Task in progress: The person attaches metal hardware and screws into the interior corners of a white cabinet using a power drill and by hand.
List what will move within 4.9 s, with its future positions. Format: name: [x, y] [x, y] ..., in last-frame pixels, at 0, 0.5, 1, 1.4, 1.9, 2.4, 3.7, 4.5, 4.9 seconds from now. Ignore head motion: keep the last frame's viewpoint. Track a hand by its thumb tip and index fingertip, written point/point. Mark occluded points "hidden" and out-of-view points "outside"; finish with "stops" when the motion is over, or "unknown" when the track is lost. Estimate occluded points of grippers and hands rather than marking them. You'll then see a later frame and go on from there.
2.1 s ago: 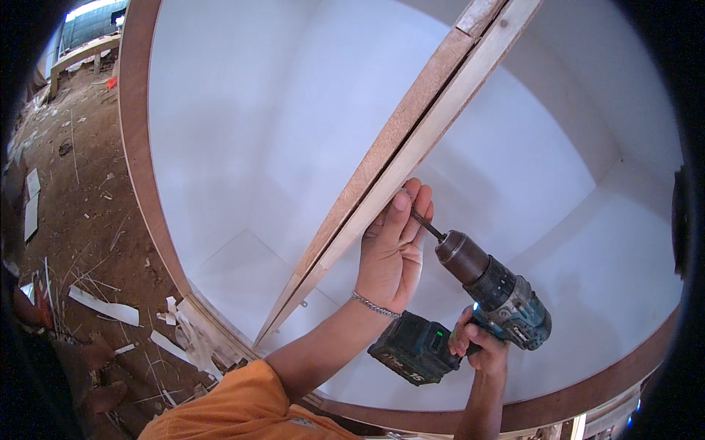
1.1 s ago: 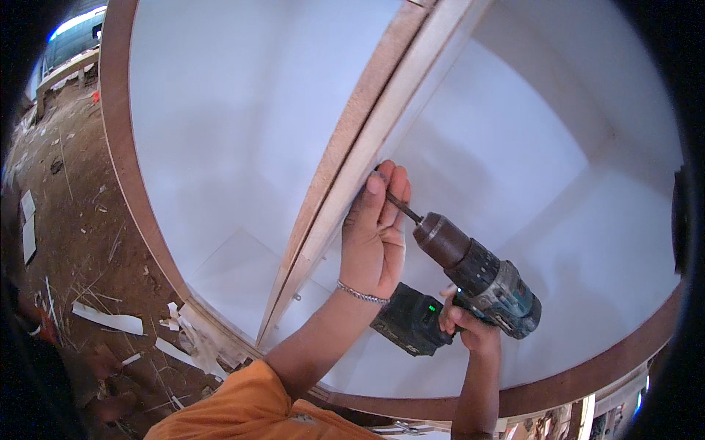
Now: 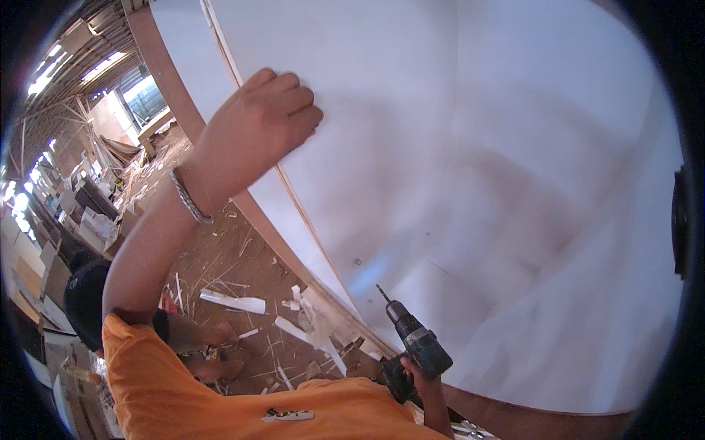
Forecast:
teal and black cordless drill: [420, 343] [409, 358] [388, 406] outside outside outside outside hidden hidden
left hand: [303, 132]/[305, 121] [297, 132]/[297, 113] [297, 131]/[304, 123] [311, 115]/[316, 110] outside [535, 409]/[540, 401] outside outside [512, 387]/[513, 380]
right hand: [402, 362]/[407, 361] [393, 375]/[397, 375] [365, 414]/[373, 409] outside outside outside outside outside unknown

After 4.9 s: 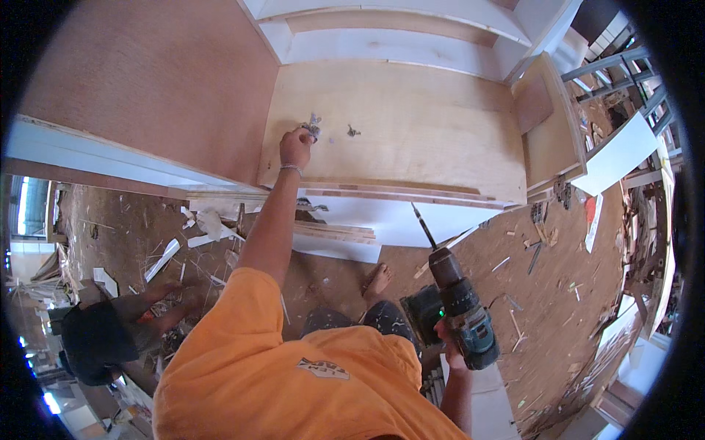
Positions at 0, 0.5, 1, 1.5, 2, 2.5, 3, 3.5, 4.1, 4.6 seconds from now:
teal and black cordless drill: [465, 315] [427, 297] [252, 300] [179, 273] [151, 223] [142, 198] [142, 170] [159, 69] [183, 27] [185, 34]
small metal shelf bracket: hidden hidden hidden [102, 256] [95, 207] [97, 173] [101, 131] [127, 57] [150, 36] [140, 45]
small screw: [413, 205] [345, 201] [182, 248] [133, 240] [114, 200] [120, 170] [132, 126] hidden hidden hidden
left hand: [311, 140]/[305, 132] [286, 217]/[285, 215] [145, 273]/[143, 267] [99, 259]/[95, 252] [95, 210]/[87, 207] [97, 175]/[85, 171] [97, 131]/[94, 126] [121, 61]/[128, 54] [148, 42]/[150, 38] [139, 51]/[138, 47]
right hand: [432, 330]/[444, 315] [400, 317]/[406, 301] [243, 322]/[250, 305] [178, 294]/[181, 281] [148, 243]/[151, 237] [137, 216]/[140, 207] [134, 188]/[143, 179] [147, 92]/[156, 86] [177, 43]/[180, 43] [178, 51]/[181, 51]

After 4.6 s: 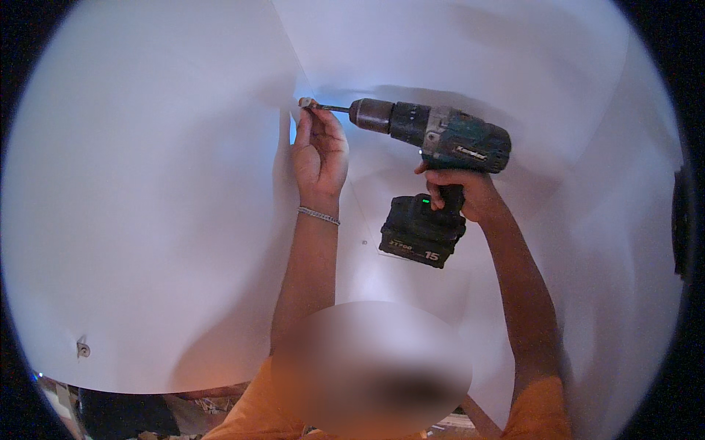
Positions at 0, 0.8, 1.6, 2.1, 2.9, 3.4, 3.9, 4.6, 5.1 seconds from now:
teal and black cordless drill: [449, 143] [436, 93] [421, 73] [425, 73] [425, 70] [428, 73] [423, 71] [446, 264] [364, 380]
small metal shelf bracket: [306, 102] [295, 70] [286, 67] [296, 67] hidden hidden hidden [297, 59] [297, 59]
left hand: [302, 115]/[302, 104] [289, 78]/[295, 71] [284, 70]/[290, 63] [294, 67]/[303, 59] [297, 63]/[305, 56] [300, 62]/[308, 56] [289, 66]/[309, 55] [410, 182]/[429, 195] [378, 345]/[390, 354]
right hand: [430, 175]/[422, 172] [423, 123]/[414, 127] [411, 110]/[410, 112] [415, 104]/[413, 110] [417, 104]/[418, 111] [420, 105]/[420, 111] [409, 109]/[405, 107] [425, 286]/[430, 275] [347, 380]/[357, 373]

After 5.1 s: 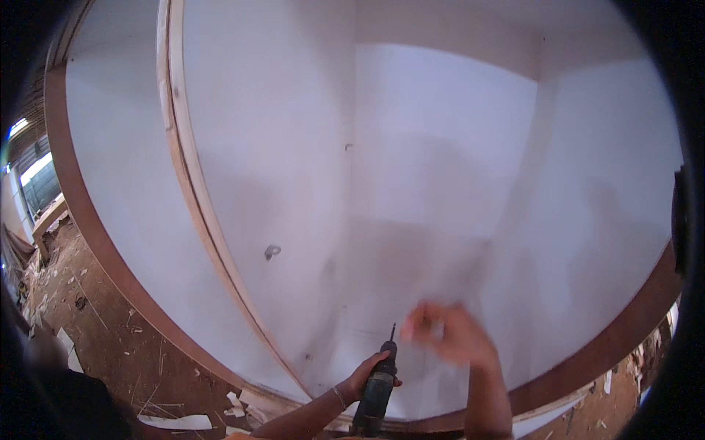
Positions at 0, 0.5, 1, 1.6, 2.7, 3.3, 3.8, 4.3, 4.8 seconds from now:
teal and black cordless drill: [377, 390] [373, 403] [386, 383] [369, 429] outside outside hidden hidden hidden
left hand: [387, 353]/[395, 365] [384, 386]/[389, 402] [383, 379]/[386, 396] [388, 400]/[389, 418] outside unknown
right hand: [407, 326]/[408, 325] [355, 145]/[358, 155] [342, 152]/[342, 160] [340, 140]/[338, 148] outside outside unknown

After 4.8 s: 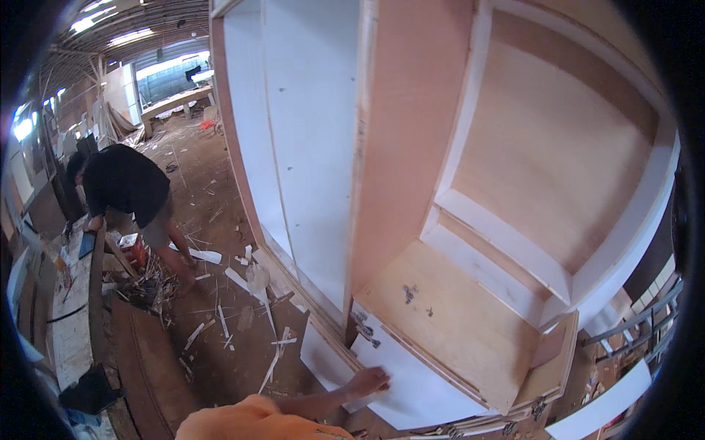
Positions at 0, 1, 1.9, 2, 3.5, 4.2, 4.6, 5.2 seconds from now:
teal and black cordless drill: hidden [323, 421] outside outside [290, 312] [296, 247] [294, 232] [336, 186]
small metal shelf bracket: hidden hidden hidden hidden hidden [282, 183] [293, 175] [332, 142]
small screw: hidden [290, 364] [441, 370] [441, 371] [256, 254] [287, 198] [298, 188] [334, 147]
left hand: [388, 379]/[386, 380] [283, 353]/[290, 355] [404, 302]/[400, 300] [402, 301]/[399, 300] [235, 244]/[240, 247] [278, 183]/[281, 185] [290, 174]/[293, 174] [325, 142]/[331, 144]
right hand: [384, 413]/[387, 406] [310, 432]/[317, 424] outside outside [269, 323]/[278, 318] [277, 249]/[292, 248] [276, 231]/[291, 232] [315, 190]/[325, 191]

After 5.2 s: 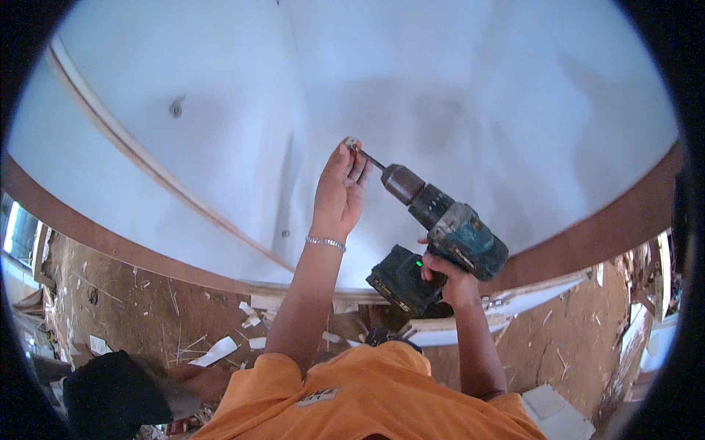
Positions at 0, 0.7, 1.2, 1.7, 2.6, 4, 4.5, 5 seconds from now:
teal and black cordless drill: [452, 229] [415, 73] [393, 82] [390, 96] [383, 94] [389, 98] [384, 98] [386, 192]
small metal shelf bracket: [350, 143] [318, 44] [302, 77] [289, 96] [301, 86] [312, 87] stops
left hand: [339, 150]/[347, 146] [312, 51]/[319, 42] [312, 84]/[304, 79] [288, 109]/[294, 92] [303, 88]/[302, 85] [313, 86]/[315, 84] [306, 89]/[309, 85] [380, 161]/[389, 175]
right hand: [424, 260]/[422, 242] [404, 93]/[399, 89] [390, 102]/[383, 101] [384, 115]/[377, 111] [380, 113]/[376, 112] [385, 115]/[384, 116] [382, 119]/[378, 116] [420, 219]/[417, 209]

